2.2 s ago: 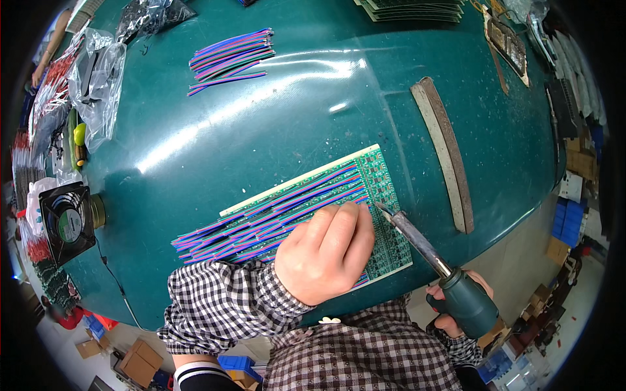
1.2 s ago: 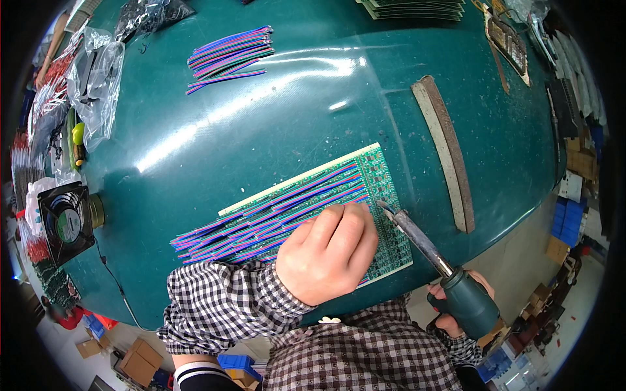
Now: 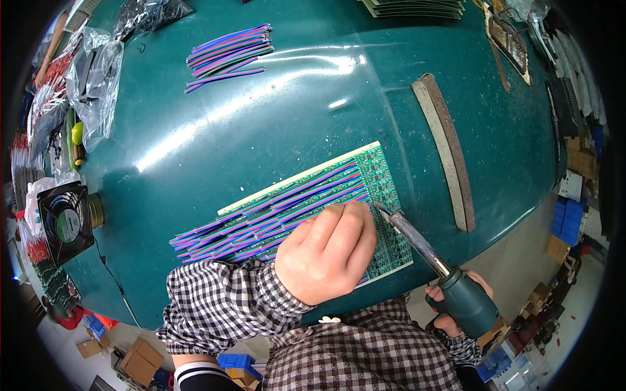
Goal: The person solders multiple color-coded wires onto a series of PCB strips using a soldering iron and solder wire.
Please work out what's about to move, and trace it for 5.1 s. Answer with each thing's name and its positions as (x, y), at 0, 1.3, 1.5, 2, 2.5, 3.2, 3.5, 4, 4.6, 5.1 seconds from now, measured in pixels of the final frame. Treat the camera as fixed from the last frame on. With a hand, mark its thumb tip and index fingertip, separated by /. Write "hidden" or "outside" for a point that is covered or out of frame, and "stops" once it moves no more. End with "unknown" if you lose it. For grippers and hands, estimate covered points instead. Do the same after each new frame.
green soldering gun: (458, 287) (463, 289) (462, 288) (457, 288) (455, 288) (461, 287) (464, 286) (471, 279) (494, 263) (499, 248)
blue, red and green ribbon wire: (360, 200) (360, 202) (360, 203) (361, 203) (360, 202) (360, 202) (360, 202) (351, 214) (330, 229) (330, 229)
blue, red and green ribbon wire: (221, 74) (221, 74) (221, 74) (221, 74) (221, 74) (221, 74) (221, 74) (221, 74) (223, 74) (229, 93)
blue, red and green ribbon wire: (229, 75) (229, 75) (229, 75) (229, 75) (229, 75) (229, 75) (229, 75) (229, 75) (229, 75) (240, 80)
left hand: (350, 233)/(361, 210) (349, 235)/(363, 208) (348, 234)/(364, 208) (345, 234)/(363, 205) (350, 234)/(359, 210) (351, 232)/(359, 210) (350, 231)/(360, 209) (344, 230)/(370, 203) (219, 107)/(216, 99) (221, 109)/(216, 103)
right hand: (417, 328)/(436, 284) (424, 331)/(441, 279) (424, 332)/(443, 280) (418, 329)/(439, 283) (416, 327)/(436, 282) (424, 327)/(440, 280) (428, 324)/(440, 280) (437, 320)/(439, 281) (473, 314)/(472, 251) (490, 289)/(478, 237)

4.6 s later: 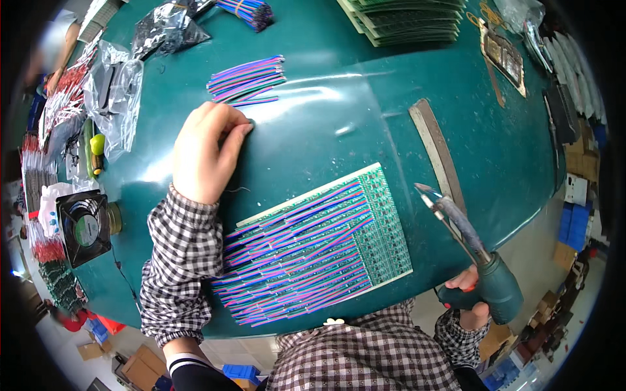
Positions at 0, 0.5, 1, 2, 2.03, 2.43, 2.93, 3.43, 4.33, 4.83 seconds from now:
green soldering gun: (491, 272) (495, 257) (492, 267) (472, 292) (471, 292) (468, 292) (463, 293) stops
blue, red and green ribbon wire: (245, 99) (250, 117) (275, 139) (363, 229) (363, 229) (356, 238) (357, 237) (358, 236) (365, 225) (369, 223)
blue, red and green ribbon wire: (248, 102) (262, 108) (257, 112) stops
left hand: (241, 129)/(238, 122) (243, 131)/(239, 126) (268, 141)/(260, 135) (359, 254)/(372, 228) stops
right hand: (471, 319)/(471, 261) (486, 295)/(477, 248) (482, 306)/(470, 256) (450, 328)/(446, 293) (448, 329)/(444, 294) (444, 329)/(440, 297) (433, 331)/(443, 292) (420, 331)/(440, 289) (429, 332)/(443, 290) (430, 333)/(443, 291)

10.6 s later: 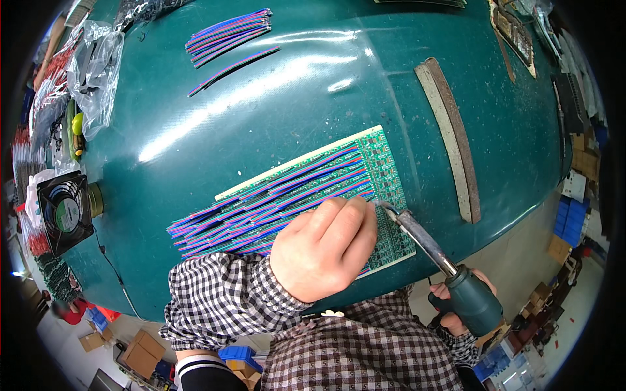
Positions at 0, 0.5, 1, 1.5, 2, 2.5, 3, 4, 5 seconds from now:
green soldering gun: (464, 283) (478, 278) (466, 282) (464, 283) (467, 282) (509, 239) (525, 189) (526, 190) (459, 221)
blue, red and green ribbon wire: (368, 199) (368, 199) (367, 201) (368, 201) (368, 201) (367, 199) (328, 227) hidden hidden
blue, red and green ribbon wire: hidden hidden hidden hidden hidden hidden hidden (277, 141) (366, 270)
left hand: (350, 239)/(370, 207) (350, 236)/(368, 207) (351, 236)/(365, 206) (352, 235)/(364, 208) (351, 235)/(364, 207) (356, 231)/(371, 204) (299, 216)/(306, 175) (278, 149)/(280, 136) (374, 277)/(383, 265)
right hand: (433, 324)/(442, 282) (445, 326)/(435, 288) (436, 320)/(438, 285) (433, 322)/(438, 285) (437, 323)/(439, 286) (527, 263)/(494, 220) (539, 201)/(513, 181) (543, 203)/(510, 180) (400, 264)/(416, 225)

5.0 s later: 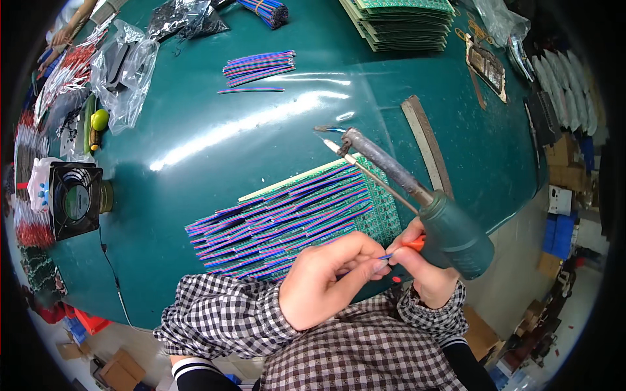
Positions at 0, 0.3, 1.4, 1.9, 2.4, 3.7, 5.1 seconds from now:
green soldering gun: (440, 217) (444, 214) (485, 257) (467, 275) (454, 286) stops
blue, red and green ribbon wire: (367, 263) (370, 258) (362, 215) (364, 210) stops
left hand: (374, 268)/(381, 258) (377, 266)/(381, 256) (356, 243)/(371, 217) (354, 236)/(365, 215) (352, 239)/(368, 214) (353, 239)/(368, 215) (354, 244)/(369, 215)
right hand: (395, 256)/(406, 224) (394, 255)/(410, 219) (474, 288)/(469, 245) (453, 304)/(442, 277) (422, 316)/(435, 282) (427, 309)/(428, 285) (424, 313)/(428, 289)

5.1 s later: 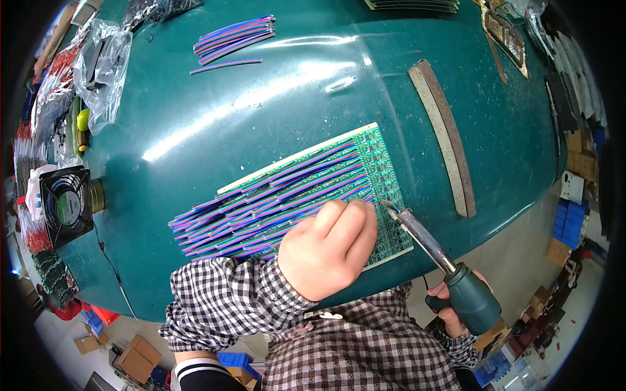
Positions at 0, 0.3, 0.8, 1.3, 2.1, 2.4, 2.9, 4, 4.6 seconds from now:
green soldering gun: (463, 282) (463, 283) (460, 283) (464, 283) (464, 283) (463, 284) (462, 285) (459, 285) (490, 273)
right hand: (429, 315)/(436, 285) (429, 315)/(438, 284) (426, 314)/(442, 277) (429, 318)/(440, 281) (432, 316)/(436, 288) (430, 318)/(435, 288) (426, 320)/(443, 277) (427, 318)/(439, 281) (465, 310)/(465, 274)

